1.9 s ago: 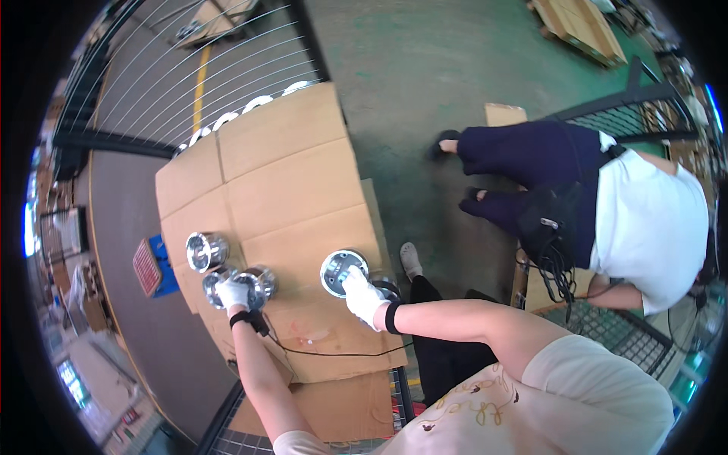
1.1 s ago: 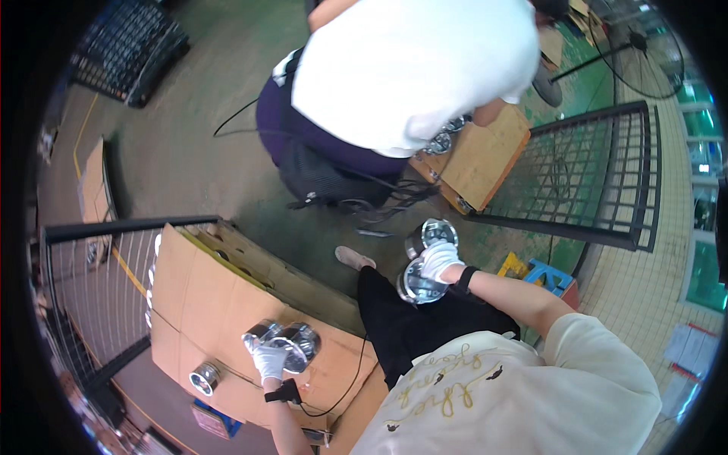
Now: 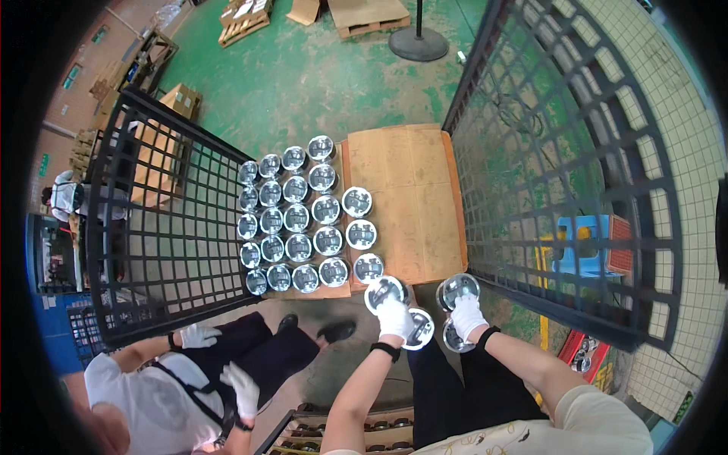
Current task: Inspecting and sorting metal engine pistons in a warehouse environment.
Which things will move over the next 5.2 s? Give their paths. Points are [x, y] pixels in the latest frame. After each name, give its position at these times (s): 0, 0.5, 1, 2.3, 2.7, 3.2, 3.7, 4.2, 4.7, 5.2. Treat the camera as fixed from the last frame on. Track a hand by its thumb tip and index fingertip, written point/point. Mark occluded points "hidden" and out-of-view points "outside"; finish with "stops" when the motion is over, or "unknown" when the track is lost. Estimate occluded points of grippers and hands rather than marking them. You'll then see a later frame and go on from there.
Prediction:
silver metal piston: [386, 295] [396, 233] [386, 177] [352, 146] stops
silver metal piston: [415, 329] [411, 274] [412, 212] [359, 171] stops
silver metal piston: [458, 292] [442, 242] [441, 234] [442, 235] [443, 233] [405, 237] [404, 236] [406, 233] [397, 235] [397, 235]
silver metal piston: [458, 333] [443, 281] [442, 266] [446, 269] [446, 266] [407, 275] [407, 273] [408, 270] [400, 266] [400, 266]
left hand: [408, 311]/[402, 308] [407, 260]/[403, 254] [402, 198]/[396, 200] [360, 181]/[365, 172] [383, 303]/[383, 298] [397, 343]/[395, 338] [384, 290]/[379, 278] [389, 282]/[388, 274] [400, 327]/[395, 318] [446, 394]/[445, 390]
right hand: [457, 317]/[461, 315] [441, 263]/[442, 258] [435, 255]/[439, 248] [435, 259]/[440, 251] [436, 255]/[443, 248] [399, 258]/[406, 250] [400, 257]/[406, 254] [404, 254]/[406, 251] [400, 263]/[394, 251] [481, 357]/[477, 350]

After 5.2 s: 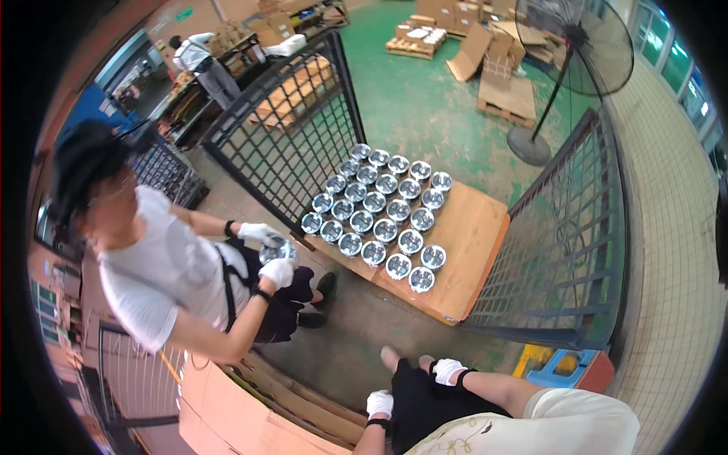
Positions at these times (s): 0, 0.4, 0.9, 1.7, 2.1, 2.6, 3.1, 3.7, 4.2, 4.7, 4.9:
left hand: [387, 394]/[387, 392] [381, 411]/[381, 410] [392, 407]/[392, 406] [384, 407]/[385, 406] [386, 413]/[387, 414] [377, 400]/[374, 404] [369, 400]/[369, 403] [350, 408]/[348, 410] [308, 398]/[314, 398] [326, 448]/[331, 447] outside
right hand: [437, 377]/[436, 372] [475, 368]/[474, 366] [469, 357]/[468, 352] [401, 368]/[401, 363] [398, 355]/[398, 349] [453, 360]/[457, 358] [446, 354]/[448, 351] [424, 345]/[425, 339] [383, 312]/[388, 315] [289, 343]/[286, 347] [278, 372]/[275, 376]

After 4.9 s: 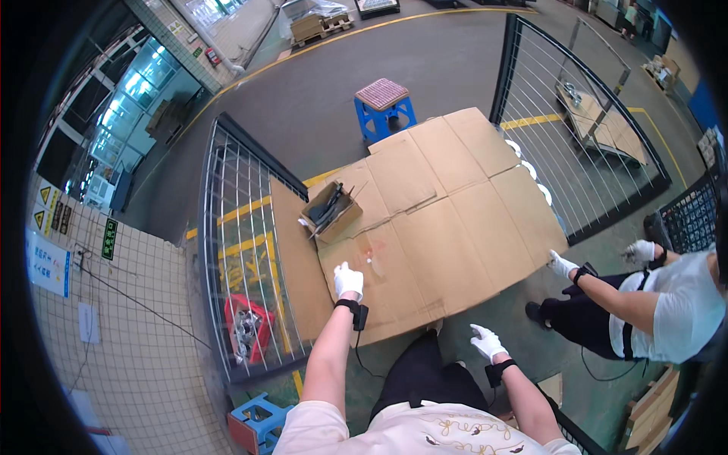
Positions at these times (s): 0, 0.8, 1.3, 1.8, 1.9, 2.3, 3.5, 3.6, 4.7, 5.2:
small stained cardboard sheet: [384, 276] [381, 279] [399, 257] [389, 276] stops
silver metal piston: hidden hidden hidden [471, 246] [471, 246] [471, 246] hidden hidden hidden outside
left hand: [353, 272]/[346, 264] [338, 233]/[331, 236] [347, 242]/[339, 245] [350, 231]/[342, 233] [351, 234]/[344, 236] [351, 257]/[346, 250] [483, 275]/[485, 260] [484, 271]/[482, 255] outside outside
right hand: [472, 340]/[472, 325] [424, 308]/[439, 306] [448, 276]/[456, 278] [443, 303]/[449, 302] [447, 303]/[451, 298] [477, 319]/[478, 318] [477, 383]/[477, 382] [474, 382]/[475, 383] outside/[495, 453] outside

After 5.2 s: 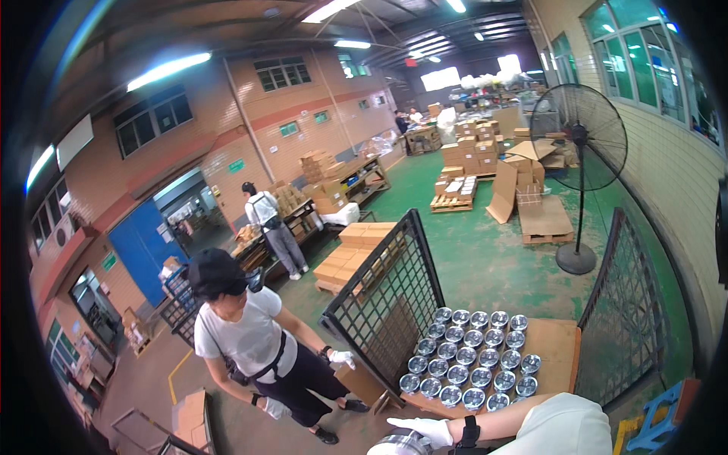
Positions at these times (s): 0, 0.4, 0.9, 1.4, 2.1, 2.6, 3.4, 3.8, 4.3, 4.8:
silver metal piston: [400, 447] outside outside outside outside outside outside outside outside outside
left hand: [369, 438]/[370, 420] [385, 439]/[378, 423] outside/[385, 451] outside outside/[341, 451] [340, 454]/outside outside/[350, 454] outside outside outside
right hand: [392, 423]/[385, 441] [368, 444]/outside [367, 440]/[371, 454] [379, 444]/[374, 452] [384, 453]/outside [385, 454]/[369, 433] outside/[348, 448] outside/[358, 447] outside outside

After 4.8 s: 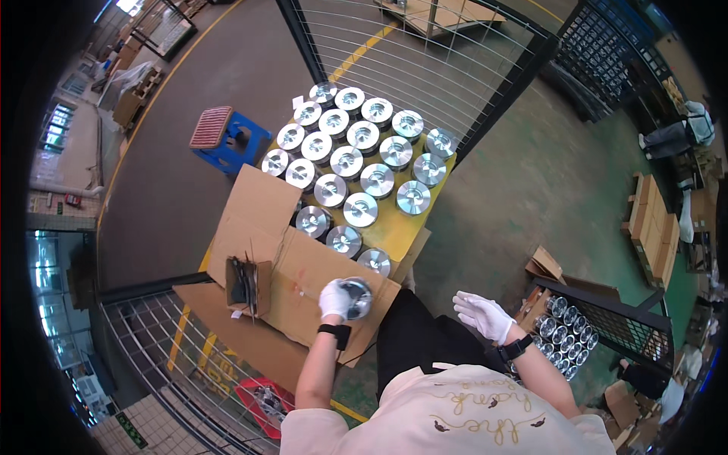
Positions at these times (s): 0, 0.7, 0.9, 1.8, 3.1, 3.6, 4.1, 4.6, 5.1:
silver metal piston: [351, 298] [333, 294] [338, 288] hidden [358, 330] stops
silver metal piston: [359, 209] [360, 212] [371, 210] [546, 345] [577, 421] [588, 416] [575, 425] [577, 416] [587, 420]
left hand: [347, 288]/[348, 286] [325, 289]/[327, 283] [332, 285]/[330, 278] [508, 307]/[504, 302] [575, 355]/[583, 357] [578, 374]/[582, 366] [555, 370]/[568, 364] [558, 379]/[571, 349] [567, 391]/[570, 345]
right hand: [469, 300]/[459, 294] [364, 222]/[371, 218] [374, 224]/[374, 222] [527, 340]/[548, 321] [554, 404]/[533, 396] [563, 393]/[562, 365] [552, 403]/[590, 392] [553, 411]/[571, 366] [588, 398]/[572, 376]

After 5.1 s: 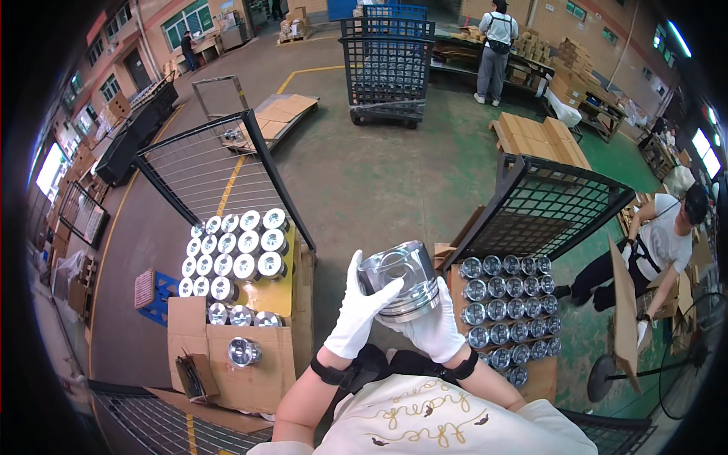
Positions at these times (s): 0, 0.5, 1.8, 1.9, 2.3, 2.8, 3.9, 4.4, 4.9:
silver metal piston: [399, 281] [403, 282] [344, 126] [341, 121] [309, 101] [284, 104] [253, 143] [246, 151] [246, 146]
left hand: [395, 287]/[364, 254] [376, 277]/[381, 260] [318, 129]/[334, 133] [315, 124]/[331, 128] [291, 104]/[300, 113] [282, 104]/[287, 107] [253, 145]/[252, 147] [245, 151]/[243, 156] [279, 133]/[279, 135]
right hand: [442, 278]/[398, 275] [410, 296]/[426, 270] [421, 166]/[421, 170] [421, 165]/[420, 170] [387, 133]/[389, 136] [382, 132]/[383, 132] [327, 76]/[329, 78] [323, 75]/[325, 77] [316, 81]/[318, 83]

